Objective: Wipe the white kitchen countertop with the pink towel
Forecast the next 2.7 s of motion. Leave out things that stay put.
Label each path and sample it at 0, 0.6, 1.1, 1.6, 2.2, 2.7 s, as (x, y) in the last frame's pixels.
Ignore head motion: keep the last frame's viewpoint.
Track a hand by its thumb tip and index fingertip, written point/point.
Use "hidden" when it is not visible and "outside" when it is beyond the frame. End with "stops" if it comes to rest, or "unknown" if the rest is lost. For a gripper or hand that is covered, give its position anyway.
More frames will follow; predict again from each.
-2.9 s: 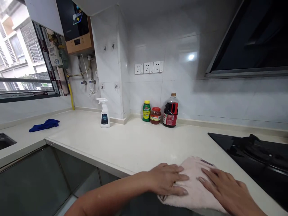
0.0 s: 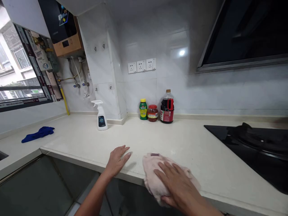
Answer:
pink towel: (166, 177) (169, 181) (172, 185) (140, 177) (181, 172) (179, 170)
left hand: (129, 154)/(129, 149) (135, 159)/(133, 153) (135, 160)/(133, 154) (131, 156)/(132, 153) stops

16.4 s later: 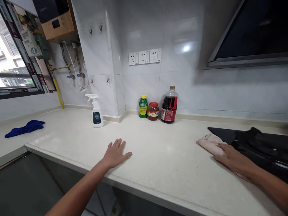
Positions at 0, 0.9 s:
pink towel: (216, 148) (185, 136)
left hand: (131, 153)/(125, 143) (126, 149)/(126, 143)

